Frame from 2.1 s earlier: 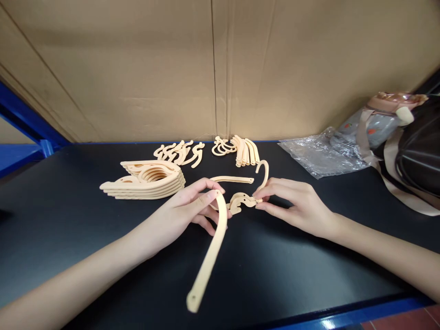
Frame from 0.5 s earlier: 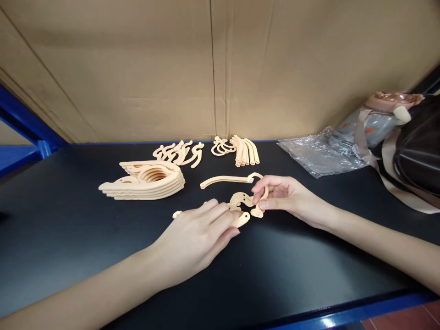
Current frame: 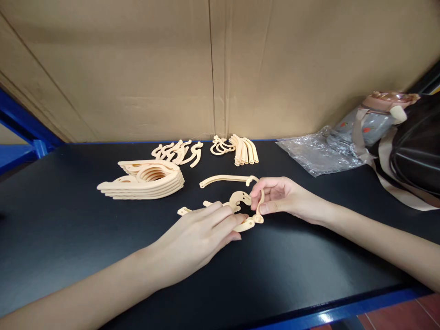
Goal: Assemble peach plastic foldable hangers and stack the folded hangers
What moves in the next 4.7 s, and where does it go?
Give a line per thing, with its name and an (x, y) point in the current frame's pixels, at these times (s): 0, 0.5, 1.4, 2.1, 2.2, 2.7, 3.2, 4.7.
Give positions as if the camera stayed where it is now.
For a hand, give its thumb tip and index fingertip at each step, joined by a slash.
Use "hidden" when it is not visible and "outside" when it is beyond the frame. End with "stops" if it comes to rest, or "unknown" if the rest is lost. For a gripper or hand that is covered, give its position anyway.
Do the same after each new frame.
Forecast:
peach curved hanger arm: (237, 226) (239, 228) (238, 229) (238, 228) (238, 226) (238, 224) (240, 224) (211, 203)
peach hanger hook: (262, 193) (263, 195) (255, 189) (261, 186) (261, 186) (266, 189) (266, 189) (212, 166)
peach curved hanger arm: (225, 178) (225, 178) (225, 178) (225, 178) (225, 178) (225, 178) (225, 178) (241, 179)
left hand: (239, 230)/(245, 220) (240, 229)/(245, 225) (238, 229)/(243, 225) (236, 229)/(240, 224) (235, 227)/(240, 224) (231, 227)/(239, 219) (231, 225)/(238, 218) (225, 206)/(221, 187)
right hand: (258, 213)/(251, 199) (258, 216)/(253, 206) (257, 219)/(256, 213) (257, 220)/(254, 217) (256, 219)/(253, 216) (255, 220)/(252, 218) (256, 221)/(252, 219) (261, 180)/(251, 178)

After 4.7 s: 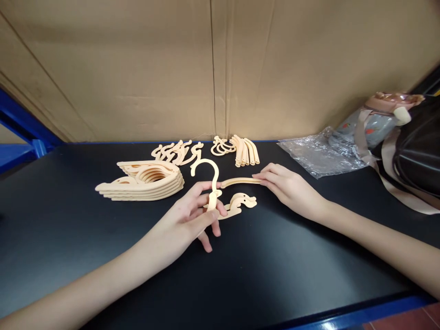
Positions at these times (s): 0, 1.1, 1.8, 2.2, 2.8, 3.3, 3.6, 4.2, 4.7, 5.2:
peach curved hanger arm: (212, 205) (189, 249) (192, 251) (198, 249) (192, 245) (191, 247) (193, 252) (191, 255) (201, 248) (202, 243)
peach hanger hook: (213, 168) (220, 180) (224, 183) (226, 184) (229, 181) (224, 182) (231, 185) (232, 189) (234, 184) (231, 184)
peach curved hanger arm: (242, 181) (247, 206) (247, 207) (249, 215) (252, 224) (253, 227) stops
left hand: (226, 209)/(223, 189) (225, 200)/(233, 195) (233, 213)/(232, 216) (237, 216)/(233, 220) (229, 217)/(234, 220) (231, 218)/(240, 222) (236, 216)/(244, 219) (236, 222)/(245, 222) (235, 221)/(241, 223) (233, 224)/(237, 236)
right hand: (263, 181)/(253, 179) (256, 206)/(256, 199) (257, 200)/(261, 198) (254, 213)/(258, 205) (254, 231)/(273, 224) (252, 237)/(278, 227) (255, 230)/(279, 222) (258, 225)/(273, 217) (254, 235)/(280, 223) (254, 233)/(275, 224)

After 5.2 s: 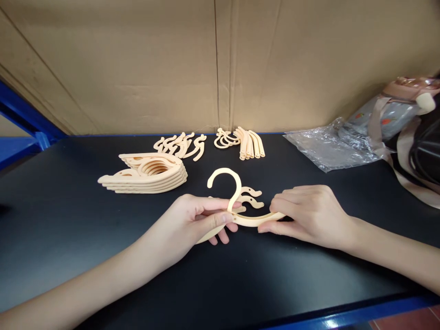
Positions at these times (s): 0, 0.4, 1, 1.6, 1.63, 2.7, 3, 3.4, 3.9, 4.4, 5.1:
peach curved hanger arm: (206, 237) (208, 239) (215, 240) (225, 239) (226, 239) (248, 213) (249, 211) (255, 204) (267, 181) (263, 185) (256, 191)
peach hanger hook: (235, 177) (239, 179) (249, 186) (252, 186) (252, 184) (251, 197) (251, 200) (259, 194) (270, 172) (264, 176) (254, 184)
peach curved hanger arm: (261, 220) (262, 219) (265, 200) (262, 186) (262, 184) (256, 185) (256, 190) (261, 183) (273, 161) (265, 167) (255, 179)
peach notched hanger end piece: (244, 190) (244, 190) (244, 190) (244, 190) (244, 190) (244, 190) (244, 190) (244, 190) (239, 192) (235, 207) (238, 214)
peach notched hanger end piece: (240, 204) (240, 204) (240, 204) (240, 204) (240, 204) (240, 204) (240, 204) (240, 204) (240, 204) (235, 231) (231, 236)
left hand: (238, 218)/(241, 230) (239, 221)/(243, 237) (236, 224)/(238, 246) (247, 244)/(257, 219) (245, 244)/(255, 221) (228, 212)/(240, 205) (228, 209)/(237, 209) (226, 203)/(236, 192) (232, 219)/(241, 195) (235, 240)/(236, 229) (232, 240)/(251, 225)
right hand: (259, 227)/(281, 218) (260, 228)/(285, 219) (264, 217)/(259, 205) (259, 223)/(260, 208) (259, 218)/(261, 205) (266, 207)/(272, 213) (259, 225)/(270, 212) (266, 205)/(277, 208) (272, 189)/(282, 192) (270, 195)/(275, 194) (265, 201)/(268, 197)

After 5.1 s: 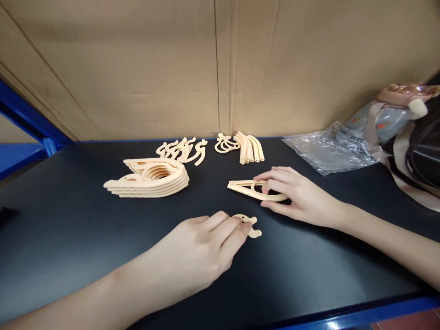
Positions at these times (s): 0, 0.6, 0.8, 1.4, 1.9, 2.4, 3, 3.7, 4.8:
peach curved hanger arm: (256, 194) (257, 201) (258, 203) (251, 201) (250, 203) (250, 211) stops
peach hanger hook: (254, 188) (252, 193) (251, 195) (246, 190) (246, 189) (245, 189) (244, 188) (242, 177) (263, 159)
peach curved hanger arm: (255, 182) (255, 187) (253, 188) (249, 183) (251, 181) (249, 182) (247, 182) (248, 172) (265, 156)
peach notched hanger end piece: (239, 217) (232, 224) (215, 198) (212, 203) (209, 200) (211, 205) (211, 208) (215, 218) (219, 220)
left hand: (233, 242)/(251, 228) (228, 224)/(227, 232) (216, 205)/(216, 208) (224, 203)/(216, 203) (218, 198)/(211, 208) (214, 206)/(208, 217) (236, 220)/(205, 220) (237, 222)/(208, 229) (234, 226)/(214, 233)
right hand: (265, 204)/(268, 200) (266, 212)/(257, 198) (264, 210)/(257, 202) (267, 221)/(251, 200) (268, 214)/(250, 202) (265, 219)/(259, 211) (261, 217)/(260, 216) (259, 214)/(256, 212) (260, 213)/(252, 213)

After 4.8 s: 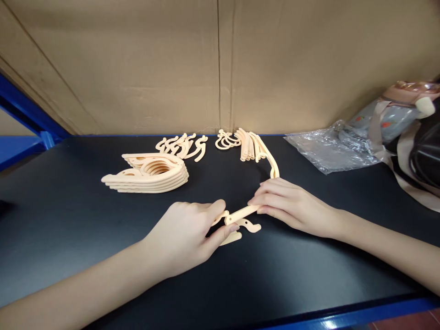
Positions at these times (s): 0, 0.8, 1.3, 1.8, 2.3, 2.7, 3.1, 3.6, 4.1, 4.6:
peach curved hanger arm: (249, 210) (249, 210) (251, 209) (252, 201) (254, 206) (258, 216) (257, 210) (255, 208) (255, 213) (257, 214)
peach hanger hook: (265, 156) (270, 158) (275, 155) (269, 157) (248, 192) (263, 208) (263, 200) (262, 190) (259, 192) (259, 193)
peach curved hanger arm: (267, 153) (277, 158) (283, 156) (273, 157) (250, 182) (260, 192) (258, 187) (259, 181) (256, 183) (256, 184)
peach notched hanger end piece: (219, 217) (222, 218) (221, 213) (221, 207) (218, 204) (216, 202) (214, 199) (217, 203) (225, 209) (228, 213)
left hand: (234, 223)/(213, 230) (226, 218)/(214, 231) (228, 218)/(224, 224) (225, 207)/(220, 214) (223, 205)/(222, 206) (232, 212)/(228, 219) (222, 202)/(211, 214) (227, 208)/(211, 217) (235, 214)/(218, 221) (237, 217)/(223, 218)
right hand: (260, 211)/(252, 210) (261, 211)/(252, 210) (263, 212)/(254, 209) (272, 185)/(274, 167) (284, 197)/(256, 197) (257, 223)/(253, 214) (257, 216)/(259, 215) (255, 218)/(252, 213) (254, 221)/(251, 217) (253, 220)/(255, 217)

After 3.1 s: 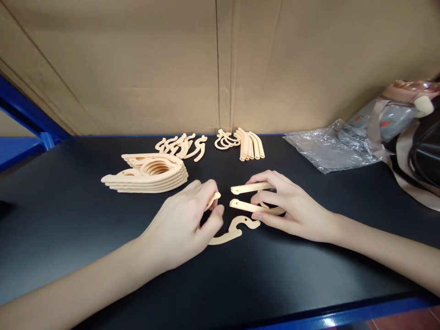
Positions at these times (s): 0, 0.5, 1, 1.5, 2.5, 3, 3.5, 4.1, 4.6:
peach curved hanger arm: (256, 209) (254, 208) (253, 213) (255, 213) (255, 216) (260, 207) (260, 206) (262, 220) (248, 236)
peach hanger hook: (261, 200) (261, 190) (258, 191) (258, 192) (255, 197) (262, 192) (263, 192) (271, 175) (264, 176)
peach curved hanger arm: (257, 187) (258, 180) (254, 182) (255, 184) (251, 192) (259, 185) (259, 185) (275, 161) (275, 176)
peach notched hanger end piece: (213, 199) (216, 203) (224, 208) (227, 213) (222, 206) (219, 203) (221, 199) (211, 203) (218, 213)
left hand: (221, 202)/(210, 213) (225, 208)/(210, 216) (234, 213)/(217, 221) (236, 217)/(222, 218) (242, 221)/(224, 217) (225, 209)/(217, 197) (225, 204)/(223, 193) (196, 186)/(211, 186) (205, 204)/(233, 196)
right hand: (256, 215)/(257, 214) (254, 217)/(251, 212) (253, 220)/(250, 217) (252, 219)/(254, 216) (252, 221)/(257, 223) (257, 213)/(265, 215) (258, 213)/(265, 213) (280, 178)/(260, 173) (269, 175)/(261, 173)

